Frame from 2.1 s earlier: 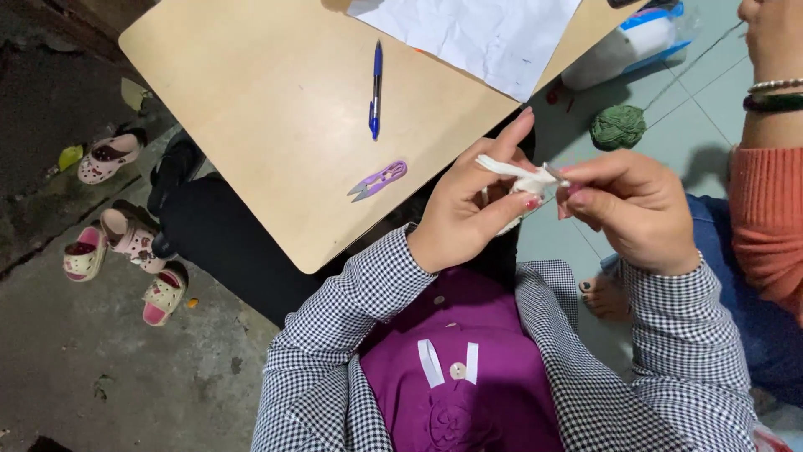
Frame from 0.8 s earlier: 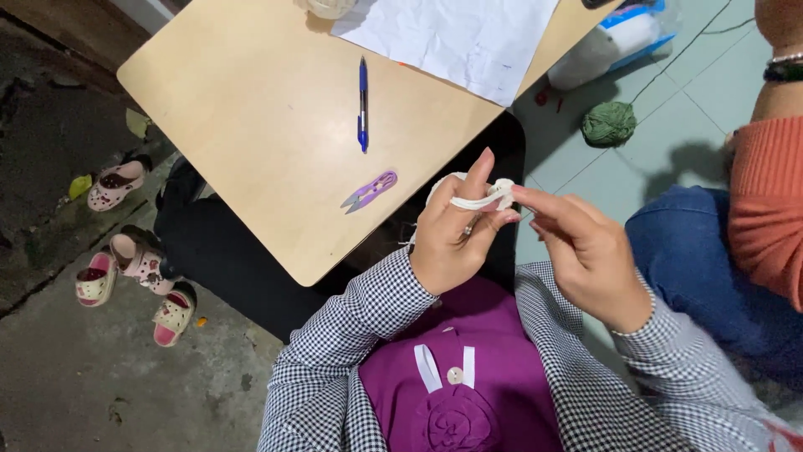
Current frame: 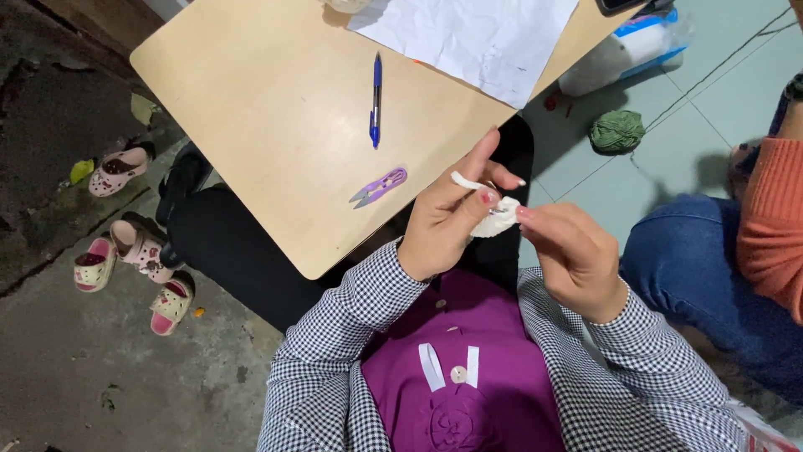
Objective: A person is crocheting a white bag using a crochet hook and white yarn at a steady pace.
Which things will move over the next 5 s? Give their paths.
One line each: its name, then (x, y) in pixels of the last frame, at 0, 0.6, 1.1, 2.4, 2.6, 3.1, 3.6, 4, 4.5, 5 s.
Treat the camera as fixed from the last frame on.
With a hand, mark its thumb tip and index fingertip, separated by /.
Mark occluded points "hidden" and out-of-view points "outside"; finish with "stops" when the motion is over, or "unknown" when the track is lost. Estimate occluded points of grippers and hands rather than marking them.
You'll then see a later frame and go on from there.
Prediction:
pink-handled crochet hook: (537, 223) (523, 229) (534, 228) (550, 238) (562, 245) (567, 253) (562, 235) (557, 238) (557, 236) (548, 228)
white crocheted bag with working yarn: (496, 218) (482, 220) (485, 222) (489, 247) (498, 240) (433, 225) (497, 221) (511, 228) (463, 234) (464, 235)
left hand: (491, 193)/(492, 137) (484, 187)/(492, 140) (500, 184)/(513, 141) (536, 191)/(557, 215) (527, 200)/(543, 216) (537, 246)/(568, 226) (502, 269)/(492, 198) (494, 229)/(479, 226) (538, 236)/(531, 182) (524, 233)/(510, 168)
right hand: (528, 227)/(518, 215) (530, 232)/(501, 210) (547, 237)/(507, 214) (552, 248)/(526, 215) (559, 253)/(535, 222) (563, 247)/(534, 221) (564, 244)/(531, 214) (564, 250)/(524, 221) (561, 236)/(547, 221) (549, 234)/(542, 200)

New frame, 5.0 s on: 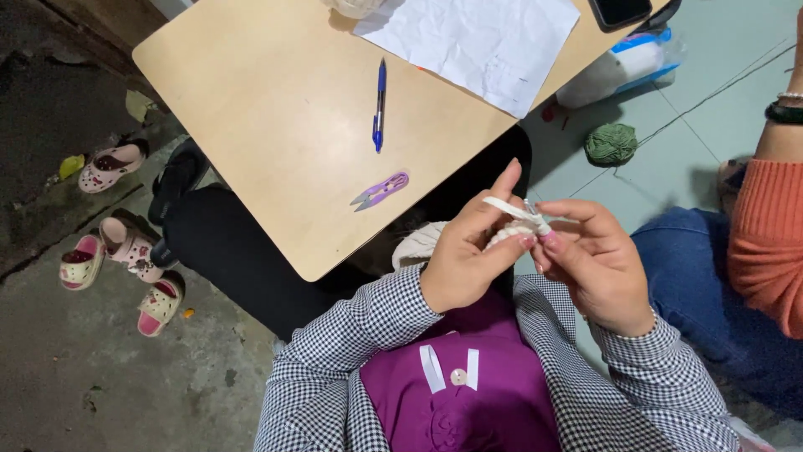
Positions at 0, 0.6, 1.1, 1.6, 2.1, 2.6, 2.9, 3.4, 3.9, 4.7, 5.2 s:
pink-handled crochet hook: (548, 236) (559, 239) (568, 245) (573, 260) (574, 232) (620, 207) (595, 221) (538, 178) (543, 192) (567, 219) (518, 216)
white crocheted bag with working yarn: (467, 241) (466, 241) (469, 240) (485, 245) (484, 246) (532, 228) (546, 243) (508, 243) (493, 248) (507, 249) (498, 252)
left hand: (526, 240)/(514, 176) (518, 237)/(521, 219) (509, 246)/(502, 245) (498, 252)/(502, 251) (532, 242)/(556, 207) (572, 211)/(573, 144) (548, 227)/(558, 188) (502, 192)/(510, 157) (492, 204)/(498, 192) (506, 209)/(498, 153) (502, 215)/(459, 133)
right hand: (549, 241)/(543, 208) (556, 242)/(554, 228) (573, 252)/(557, 239) (586, 274)/(560, 256) (580, 244)/(559, 219) (635, 219)/(611, 195) (583, 222)/(571, 196) (544, 180)/(528, 161) (581, 194)/(523, 191) (581, 231)/(523, 196) (522, 217)/(522, 200)

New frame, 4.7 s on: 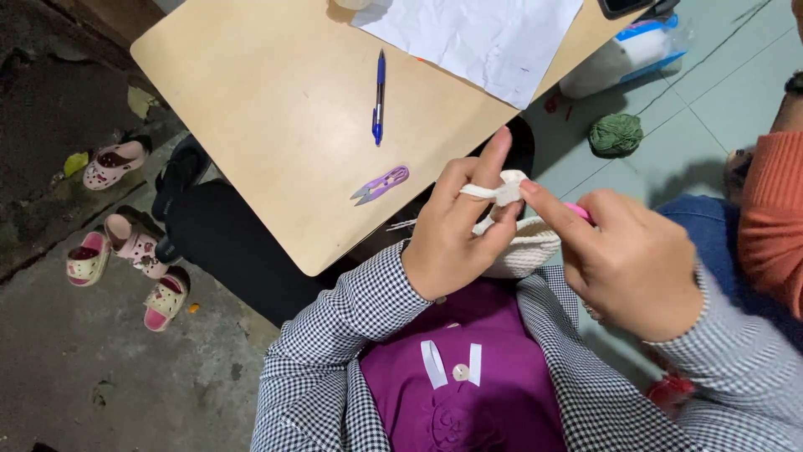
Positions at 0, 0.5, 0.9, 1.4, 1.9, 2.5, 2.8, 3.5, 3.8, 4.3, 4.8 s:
pink-handled crochet hook: (573, 211) (523, 208) (525, 203) (523, 214) (529, 211) (563, 217) (564, 221) (553, 204) (543, 199) (567, 212) (578, 219)
white crocheted bag with working yarn: (512, 241) (503, 244) (493, 246) (489, 248) (492, 250) (498, 249) (499, 247) (517, 243) (504, 249) (496, 251) (492, 248)
left hand: (511, 201)/(503, 144) (507, 207)/(463, 124) (496, 204)/(470, 131) (490, 215)/(465, 119) (496, 224)/(467, 109) (480, 213)/(500, 174) (500, 215)/(510, 211) (532, 211)/(517, 142) (515, 202)/(516, 167) (517, 216)/(510, 209) (507, 222)/(505, 219)
right hand: (587, 223)/(528, 188) (527, 209)/(527, 191) (529, 209)/(515, 189) (528, 221)/(512, 201) (536, 217)/(517, 204) (575, 235)/(518, 200) (576, 234)/(530, 205) (556, 207)/(538, 172) (549, 204)/(539, 178) (569, 216)/(561, 202) (599, 227)/(568, 218)

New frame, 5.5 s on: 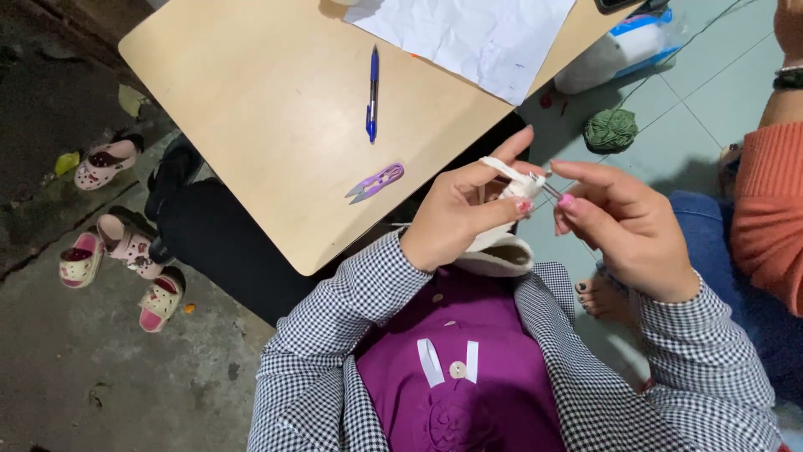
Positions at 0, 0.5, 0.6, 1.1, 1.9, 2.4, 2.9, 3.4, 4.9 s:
pink-handled crochet hook: (566, 201) (576, 206) (578, 200) (588, 179) (533, 214) (520, 207) (525, 220) (589, 249) (529, 225)
white crocheted bag with working yarn: (497, 244) (509, 218) (514, 207) (529, 184) (501, 213) (477, 222) (470, 235) (497, 231) (478, 224)
left hand: (524, 209)/(537, 184) (527, 220)/(522, 142) (528, 217)/(520, 142) (556, 184)/(553, 132) (512, 218)/(517, 154) (492, 228)/(482, 165) (477, 234)/(492, 172) (508, 254)/(530, 178) (463, 178)/(479, 174)
right hand: (567, 204)/(553, 169) (574, 215)/(549, 195) (578, 206)/(550, 186) (592, 187)/(575, 156) (538, 215)/(530, 201) (527, 208)/(510, 181) (535, 221)/(505, 218) (587, 249)/(528, 241) (536, 227)/(516, 212)

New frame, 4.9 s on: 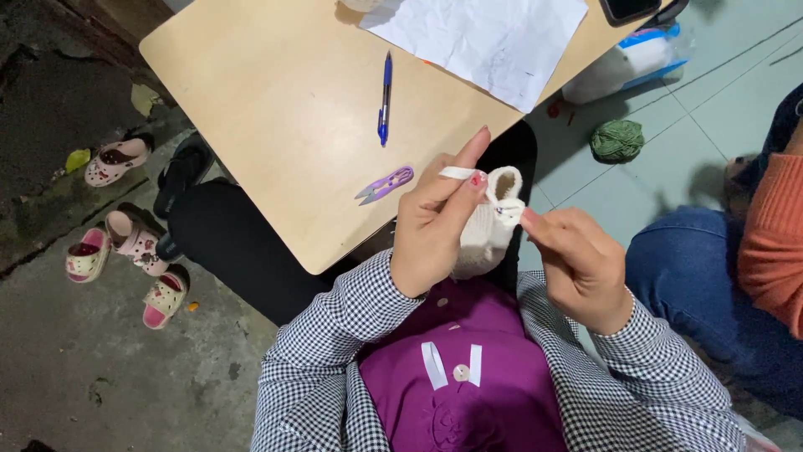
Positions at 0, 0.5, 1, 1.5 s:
pink-handled crochet hook: (537, 229) (529, 221) (497, 224) (511, 231)
white crocheted bag with working yarn: (487, 226) (486, 214) (479, 212) (481, 218)
left hand: (473, 180)/(489, 176) (515, 235)/(487, 147) (488, 222)/(457, 147) (484, 230)/(486, 177)
right hand: (544, 230)/(524, 214) (536, 226)/(520, 206) (506, 234)/(498, 200) (521, 232)/(506, 215)

